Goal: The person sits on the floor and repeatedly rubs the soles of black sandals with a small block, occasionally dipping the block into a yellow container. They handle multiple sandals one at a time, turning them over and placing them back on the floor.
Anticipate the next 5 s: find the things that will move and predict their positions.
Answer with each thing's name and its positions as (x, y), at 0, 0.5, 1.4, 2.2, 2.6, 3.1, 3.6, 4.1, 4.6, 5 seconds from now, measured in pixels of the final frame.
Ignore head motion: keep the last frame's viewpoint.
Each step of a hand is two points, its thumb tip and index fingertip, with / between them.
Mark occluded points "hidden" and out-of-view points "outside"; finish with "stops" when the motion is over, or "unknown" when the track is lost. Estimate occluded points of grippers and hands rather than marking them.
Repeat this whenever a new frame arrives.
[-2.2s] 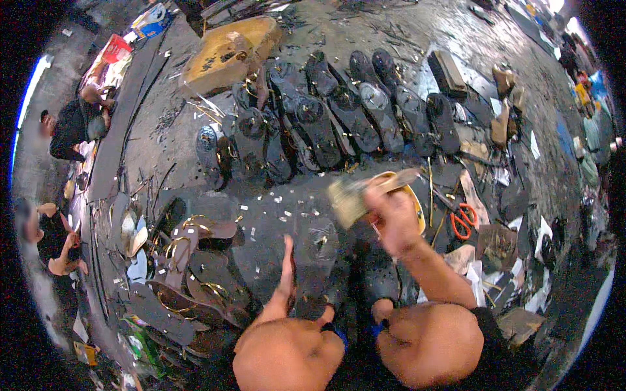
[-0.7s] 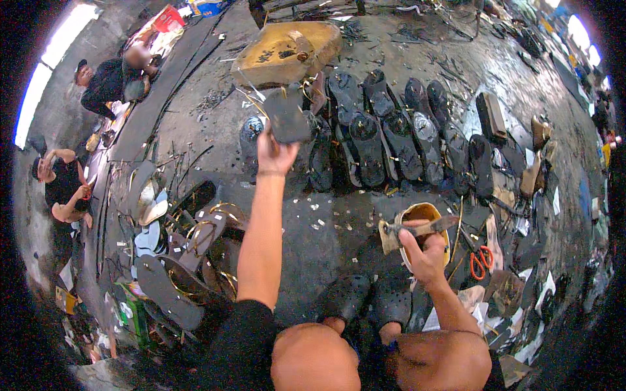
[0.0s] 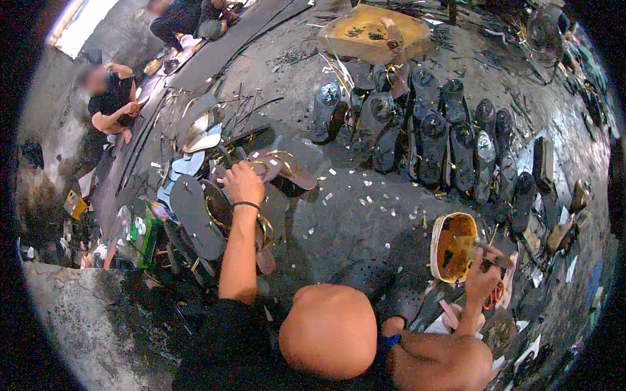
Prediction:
wooden-handled glue brush: (486, 253) (462, 289) (450, 219) (458, 217) (462, 204) (463, 210) (455, 215) (504, 203) (474, 271) (481, 291)
black sandal with gold straps: (240, 176) (379, 237) (404, 224) (379, 241) (403, 177) (401, 169) (453, 171) (491, 114) stops
black sandal with gold straps: hidden hidden hidden hidden hidden hidden hidden (338, 248) (367, 238) (373, 234)
left hand: (259, 169)/(253, 165) (387, 255)/(387, 238) (401, 195)/(421, 200) (375, 222)/(397, 242) (389, 162)/(420, 176) (390, 159)/(416, 163) (378, 205)/(378, 196) (317, 276)/(310, 260) (349, 257)/(348, 245) (363, 255)/(358, 242)
right hand: (477, 254)/(484, 252) (454, 290)/(458, 291) (443, 215)/(450, 209) (456, 214)/(450, 213) (437, 209)/(441, 203) (441, 210)/(444, 206) (451, 210)/(449, 214) (501, 193)/(497, 195) (472, 271)/(478, 271) (472, 290)/(472, 289)

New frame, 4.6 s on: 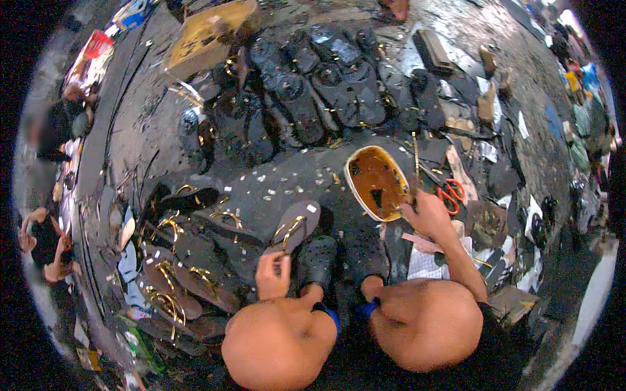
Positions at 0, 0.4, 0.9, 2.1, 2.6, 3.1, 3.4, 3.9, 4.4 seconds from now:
wooden-handled glue brush: (411, 195) (429, 210) (343, 162) (360, 154) (308, 184) (305, 182) (337, 206) (428, 83) (407, 166)
black sandal with gold straps: (292, 231) (293, 224) (317, 202) (295, 247) (276, 152) (279, 155) (285, 154) (401, 73) (424, 58)
black sandal with gold straps: (227, 228) (227, 228) (227, 228) (227, 228) (227, 228) (227, 228) (227, 228) (221, 233) (276, 242)
left hand: (288, 258)/(280, 248) (297, 249)/(285, 240) (290, 173)/(309, 167) (272, 223)/(314, 227) (258, 160)/(307, 158) (256, 164)/(292, 165) (266, 161)/(294, 153) (224, 244)/(224, 228) (264, 253)/(270, 245)
right hand: (408, 197)/(416, 192) (418, 215)/(419, 213) (332, 172)/(339, 159) (360, 149)/(353, 147) (306, 181)/(311, 169) (305, 180)/(307, 173) (329, 200)/(329, 198) (424, 74)/(416, 85) (396, 177)/(403, 171)

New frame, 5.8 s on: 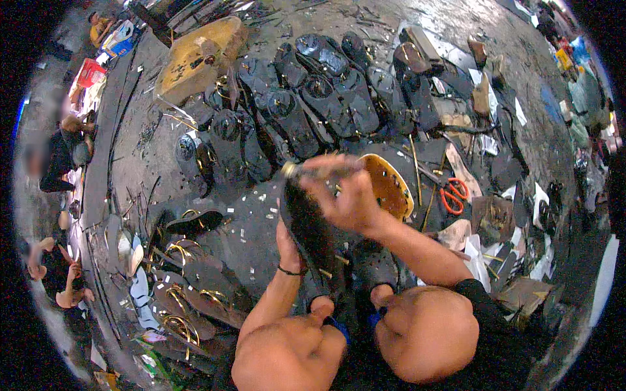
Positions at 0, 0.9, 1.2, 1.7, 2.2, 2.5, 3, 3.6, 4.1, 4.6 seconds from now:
wooden-handled glue brush: (321, 171) (315, 202) (314, 189) (323, 182) (323, 213) (387, 174) (416, 212) (380, 216) (320, 186) (311, 210)
black sandal with gold straps: (308, 225) (264, 194) (276, 186) (261, 182) (205, 170) (188, 166) stops
black sandal with gold straps: (194, 223) (194, 223) (194, 223) (194, 223) (194, 223) (196, 229) (270, 249) (255, 244) (296, 224) (285, 222)
left hand: (270, 209)/(290, 196) (240, 197)/(273, 187) (243, 193)/(284, 186) (233, 192)/(270, 184) (187, 183)/(202, 169) (202, 228)/(193, 215) (269, 267)/(275, 256) (265, 212)/(254, 207) (266, 209)/(286, 196) (261, 211)/(275, 198)
right hand: (302, 199)/(304, 188) (303, 213)/(310, 202) (286, 218)/(284, 208) (316, 190)/(318, 183) (311, 224)/(312, 214) (374, 182)/(378, 175) (411, 217)/(420, 212) (372, 226)/(373, 218) (306, 190)/(310, 180) (295, 217)/(296, 205)

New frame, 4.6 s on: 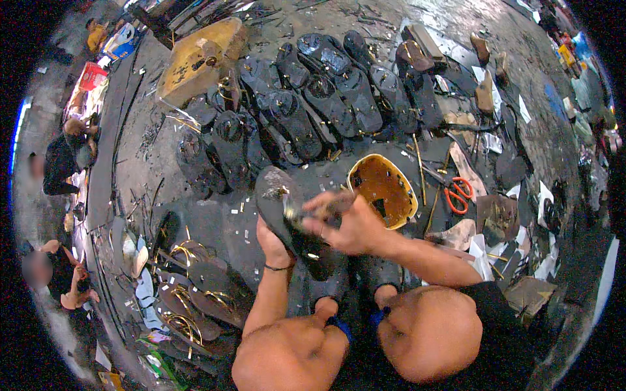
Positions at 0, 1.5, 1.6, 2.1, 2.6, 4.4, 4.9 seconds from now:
wooden-handled glue brush: (319, 209) (305, 193) (323, 197) (312, 196) (344, 190) (360, 197) (334, 165)
black sandal with gold straps: (293, 221) (262, 196) (245, 185) (268, 191) (267, 162) (222, 99) (222, 99)
left hand: (269, 210)/(284, 197) (252, 199)/(289, 187) (233, 192)/(271, 177) (251, 192)/(282, 180) (259, 160)/(279, 153) (282, 213)/(290, 202) (276, 204)/(295, 194)
right hand: (303, 217)/(304, 205) (301, 213)/(301, 202) (308, 206)/(309, 196) (306, 205)/(308, 199) (332, 200)/(332, 191) (343, 208)/(344, 194) (312, 193)/(315, 179)

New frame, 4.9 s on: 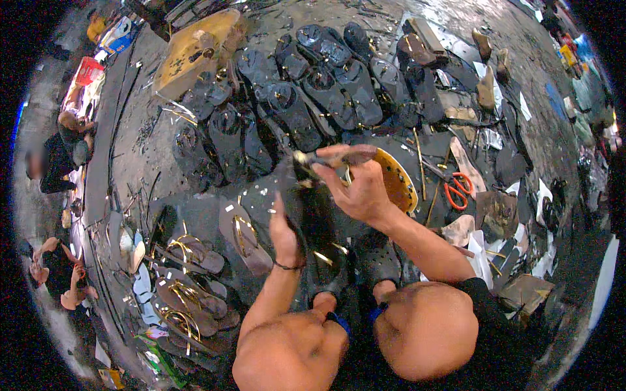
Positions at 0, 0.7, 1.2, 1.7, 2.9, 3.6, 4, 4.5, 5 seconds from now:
wooden-handled glue brush: (333, 158) (348, 180) (298, 214) (341, 165) (411, 184) (322, 165) (329, 197) (358, 161) (328, 166)
black sandal with gold straps: (311, 220) (299, 240) (269, 175) (253, 172) (254, 121) stops
black sandal with gold straps: (245, 238) (245, 238) (245, 238) (245, 238) (248, 237) (304, 214) (302, 209) (303, 260) (268, 172)
left hand: (272, 198)/(292, 188) (259, 233)/(304, 223) (241, 181)/(289, 172) (223, 179)/(259, 166) (255, 261)/(251, 248) (274, 192)/(293, 181) (275, 187)/(296, 178) (280, 237)/(322, 237) (240, 178)/(286, 172)
right hand: (310, 187)/(313, 172) (339, 178)/(336, 173) (287, 228)/(287, 215) (320, 181)/(322, 171) (403, 190)/(413, 185) (313, 178)/(317, 164) (321, 191)/(323, 180) (356, 157)/(346, 159) (307, 190)/(310, 178)

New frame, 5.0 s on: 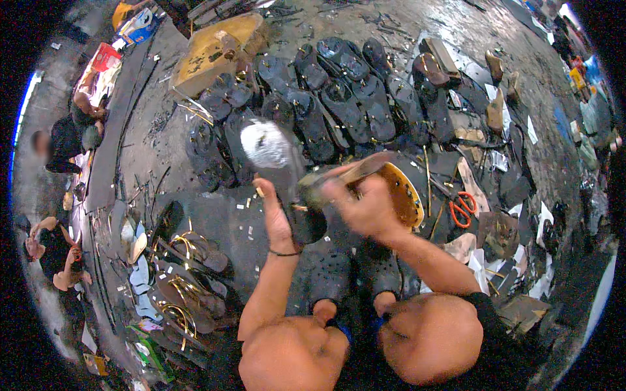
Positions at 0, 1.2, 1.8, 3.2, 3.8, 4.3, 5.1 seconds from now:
wooden-handled glue brush: (342, 177) (328, 224) (413, 203) hidden (477, 217) (396, 182) (417, 227)
black sandal with gold straps: (282, 178) (299, 164) (292, 69) (298, 71) stops
black sandal with gold straps: (169, 220) (169, 220) (169, 220) (181, 222) (148, 184) (256, 229) (298, 237)
left hand: (255, 181)/(300, 180) (280, 182)/(308, 180) (269, 92)/(278, 92) (171, 223)/(170, 224) (139, 197)/(138, 189) (262, 254)/(267, 245) (303, 224)/(288, 209)
right hand: (321, 198)/(324, 187) (320, 232)/(320, 220) (402, 206)/(404, 199) (433, 231)/(444, 214) (456, 220)/(459, 215) (389, 191)/(399, 181) (401, 240)/(405, 235)

